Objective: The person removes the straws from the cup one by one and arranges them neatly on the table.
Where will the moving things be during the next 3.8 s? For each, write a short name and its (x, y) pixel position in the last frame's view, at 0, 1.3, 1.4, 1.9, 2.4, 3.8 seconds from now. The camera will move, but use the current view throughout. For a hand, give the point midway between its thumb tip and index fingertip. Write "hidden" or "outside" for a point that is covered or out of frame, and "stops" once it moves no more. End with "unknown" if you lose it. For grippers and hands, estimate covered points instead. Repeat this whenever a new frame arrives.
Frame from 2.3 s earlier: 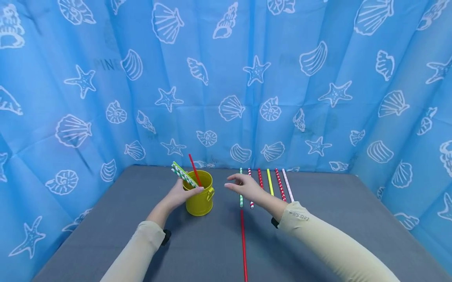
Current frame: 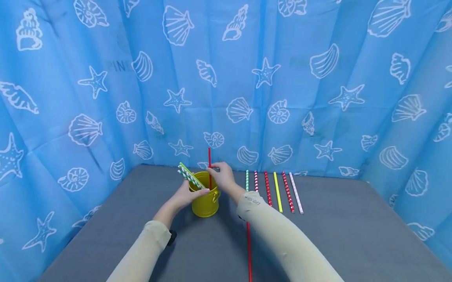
solid red straw: (210, 168) (254, 168) (257, 174) (269, 192) (272, 210) (266, 250)
right hand: (212, 169) (257, 162) (262, 163) (270, 175) (272, 195) (261, 230)

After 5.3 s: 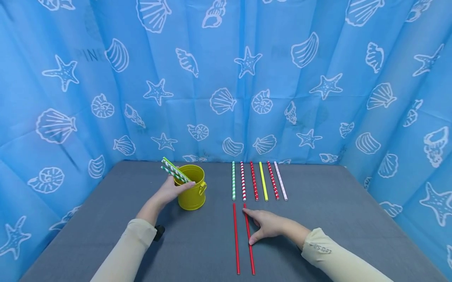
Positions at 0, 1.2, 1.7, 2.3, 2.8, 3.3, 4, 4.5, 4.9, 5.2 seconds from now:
dark green and white striped straw: (175, 175) (175, 175) (175, 175) (173, 175) (176, 179) (186, 179) (220, 154) (252, 178) (264, 195) (268, 208)
right hand: (249, 225) (233, 196) (196, 175) (178, 178) (181, 184) (188, 177) (224, 147) (252, 159) (262, 176) (265, 187)

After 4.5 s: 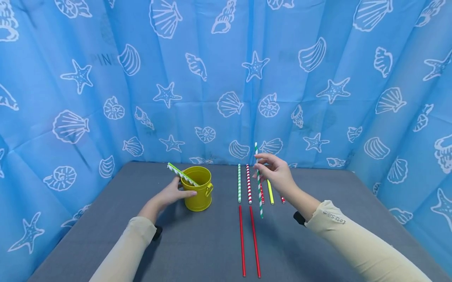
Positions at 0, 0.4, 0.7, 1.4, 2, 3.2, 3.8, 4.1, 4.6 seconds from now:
dark green and white striped straw: (258, 180) (270, 198) (274, 211) (270, 234) (270, 242) (268, 241) (268, 241) (269, 241) (263, 208)
right hand: (259, 161) (268, 178) (271, 190) (266, 208) (265, 220) (266, 225) (265, 224) (266, 223) (262, 206)

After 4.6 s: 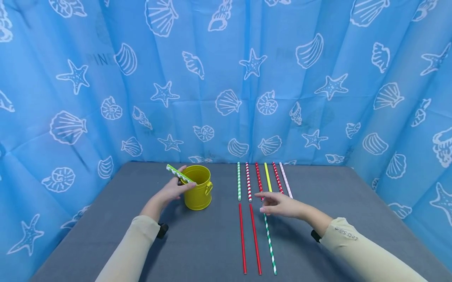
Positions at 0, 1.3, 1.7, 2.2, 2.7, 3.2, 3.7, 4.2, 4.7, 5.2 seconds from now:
light green and white striped straw: (181, 175) (181, 175) (180, 177) (182, 177) (187, 173) (200, 168) (223, 156) (249, 171) (262, 186) (268, 195)
right hand: (262, 203) (186, 177) (186, 181) (187, 181) (190, 176) (203, 167) (225, 150) (250, 151) (261, 165) (267, 174)

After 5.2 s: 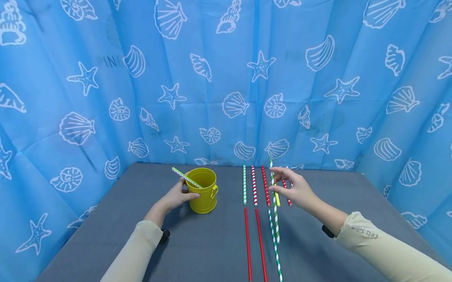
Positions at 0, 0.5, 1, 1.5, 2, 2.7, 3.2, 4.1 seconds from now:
light green and white striped straw: (275, 201) (281, 215) (287, 232) (291, 244) (285, 243) (286, 247) (287, 247) (281, 217)
right hand: (274, 179) (281, 193) (283, 210) (283, 222) (282, 225) (287, 221) (286, 230) (286, 218)

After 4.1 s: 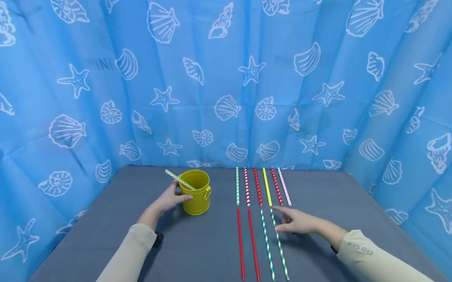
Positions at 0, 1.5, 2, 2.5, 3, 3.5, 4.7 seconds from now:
white straw with small dotted pattern: (180, 180) (180, 180) (176, 177) (179, 183) (180, 184) (186, 184) (232, 161)
right hand: (277, 217) (187, 182) (185, 186) (185, 188) (187, 188) (190, 188) (235, 146)

